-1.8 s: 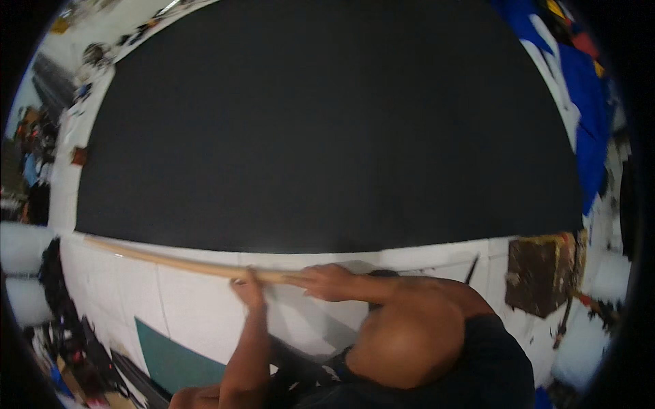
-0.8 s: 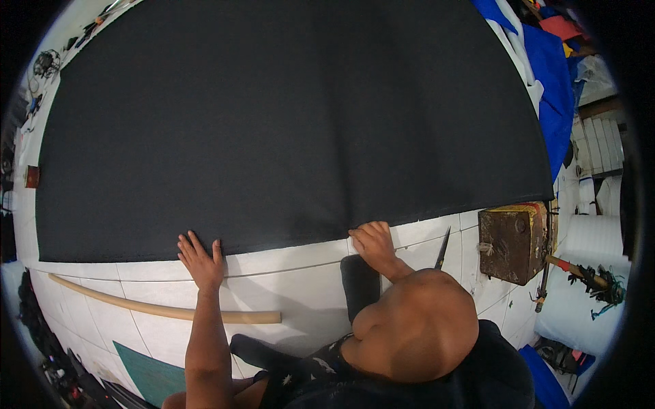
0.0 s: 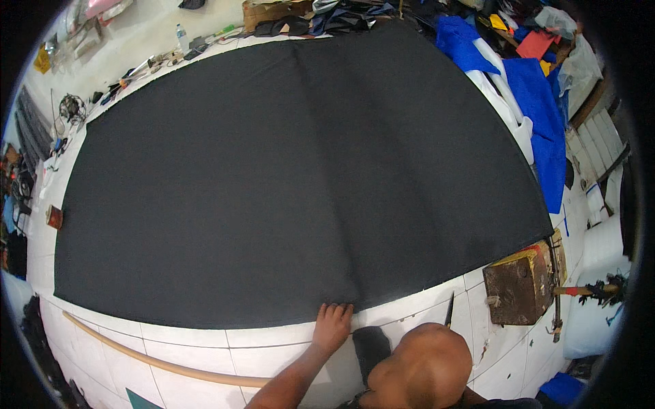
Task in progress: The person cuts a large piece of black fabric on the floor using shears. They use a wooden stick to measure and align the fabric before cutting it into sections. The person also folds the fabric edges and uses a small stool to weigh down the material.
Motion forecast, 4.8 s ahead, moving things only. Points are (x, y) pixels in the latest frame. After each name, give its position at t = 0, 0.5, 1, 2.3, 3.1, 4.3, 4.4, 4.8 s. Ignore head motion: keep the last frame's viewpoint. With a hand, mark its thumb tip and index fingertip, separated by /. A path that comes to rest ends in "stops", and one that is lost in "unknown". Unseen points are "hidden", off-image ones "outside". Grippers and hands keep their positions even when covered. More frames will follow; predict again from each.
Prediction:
black-handled shears: (449, 312) (440, 316) (379, 326) (381, 331) (384, 326) (374, 324) (373, 323) (368, 310)
right hand: (421, 356)/(426, 356) (424, 362)/(432, 357) (398, 393)/(403, 392) (363, 353)/(368, 361) (363, 354)/(373, 358) (358, 351)/(365, 357) (359, 351)/(365, 358) (354, 337)/(359, 343)

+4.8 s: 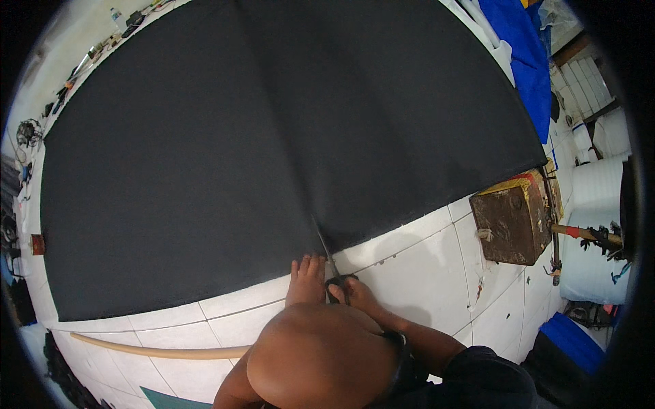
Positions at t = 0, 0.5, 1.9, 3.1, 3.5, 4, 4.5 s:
black-handled shears: (332, 262) (326, 247) (307, 209) (297, 177) (294, 168) (285, 138) (275, 117)
left hand: (320, 281)/(320, 257) (323, 284)/(321, 261) (326, 286)/(320, 260) (327, 284)/(322, 257) (334, 279)/(329, 248) stops
right hand: (330, 288)/(339, 294) (324, 271)/(332, 279) (303, 223)/(313, 243) (292, 194)/(303, 212) (289, 182)/(300, 200) (278, 151)/(293, 170) (267, 125)/(282, 147)

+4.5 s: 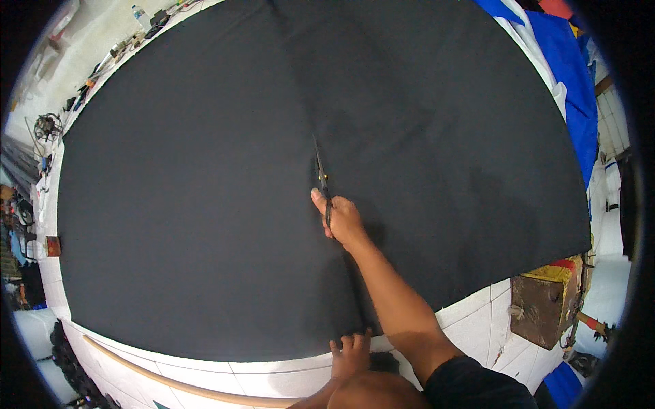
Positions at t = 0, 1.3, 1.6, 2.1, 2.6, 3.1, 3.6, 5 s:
black-handled shears: (322, 179) (309, 120) (305, 96) (301, 85) (297, 73) (286, 34) (281, 18) outside
left hand: (363, 352)/(366, 330) (370, 358)/(369, 333) (381, 357)/(371, 327) (318, 166)/(286, 143) (324, 184)/(289, 163) (329, 195)/(293, 174) (327, 193)/(293, 177) (275, 61)/(258, 54)
right hand: (313, 192)/(328, 217) (296, 132)/(312, 153) (291, 107)/(302, 128) (295, 109)/(303, 129) (297, 114)/(309, 132) (284, 70)/(296, 86) (274, 46)/(286, 61) (266, 6)/(275, 16)

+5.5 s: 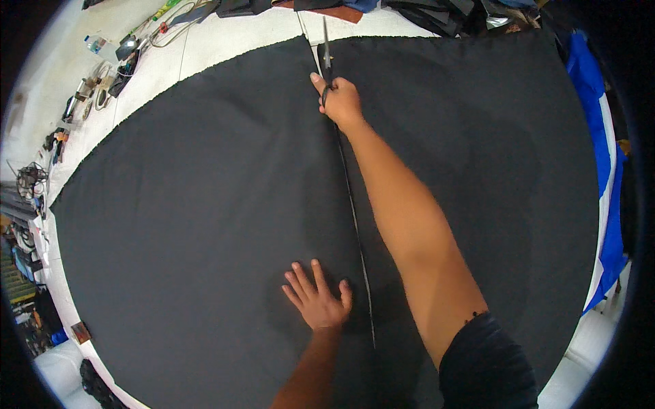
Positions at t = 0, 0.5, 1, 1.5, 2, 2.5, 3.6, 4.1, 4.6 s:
black-handled shears: (327, 60) (453, 353) (453, 360) outside outside outside stops
large black fabric: (246, 235) (246, 235) (246, 235) (246, 235) outside outside outside outside outside
left hand: (342, 282)/(313, 262) (332, 274)/(304, 255) (327, 347)/(311, 333) outside outside outside outside outside outside
right hand: (313, 78)/(328, 97) (433, 366)/(451, 359) (429, 358)/(449, 352) outside outside outside outside outside outside

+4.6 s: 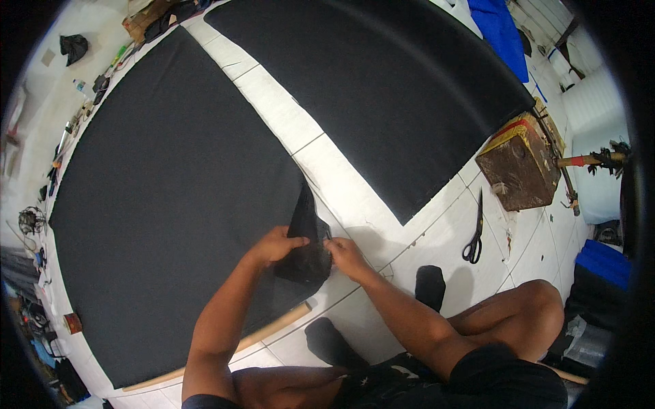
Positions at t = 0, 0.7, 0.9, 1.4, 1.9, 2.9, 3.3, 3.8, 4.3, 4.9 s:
right hand: (322, 242)/(328, 247) (315, 250)/(327, 251) (323, 239)/(332, 245) (305, 255)/(322, 244) (319, 245)/(330, 250) (319, 244)/(329, 248) (305, 254)/(320, 246) (328, 232)/(332, 242) (308, 250)/(319, 251) (329, 235)/(333, 246)

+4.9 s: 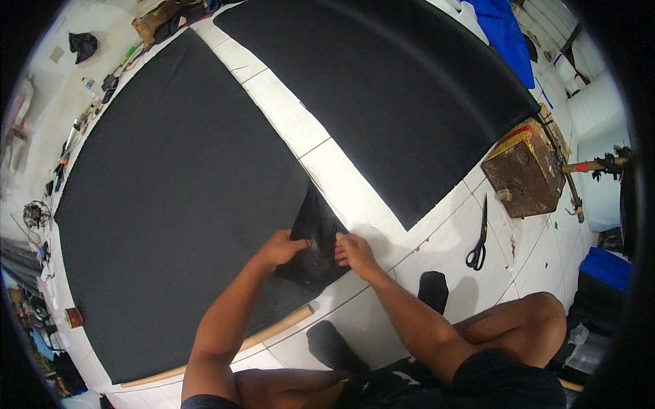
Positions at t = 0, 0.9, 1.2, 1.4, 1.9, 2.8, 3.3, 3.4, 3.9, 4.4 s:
right hand: (335, 238)/(338, 249) (318, 250)/(323, 253) (335, 237)/(337, 246) (336, 242)/(351, 238) (306, 255)/(321, 254) (341, 247)/(358, 243) (312, 255)/(327, 256) (318, 255)/(330, 257) (325, 243)/(343, 234) (318, 253)/(331, 258)

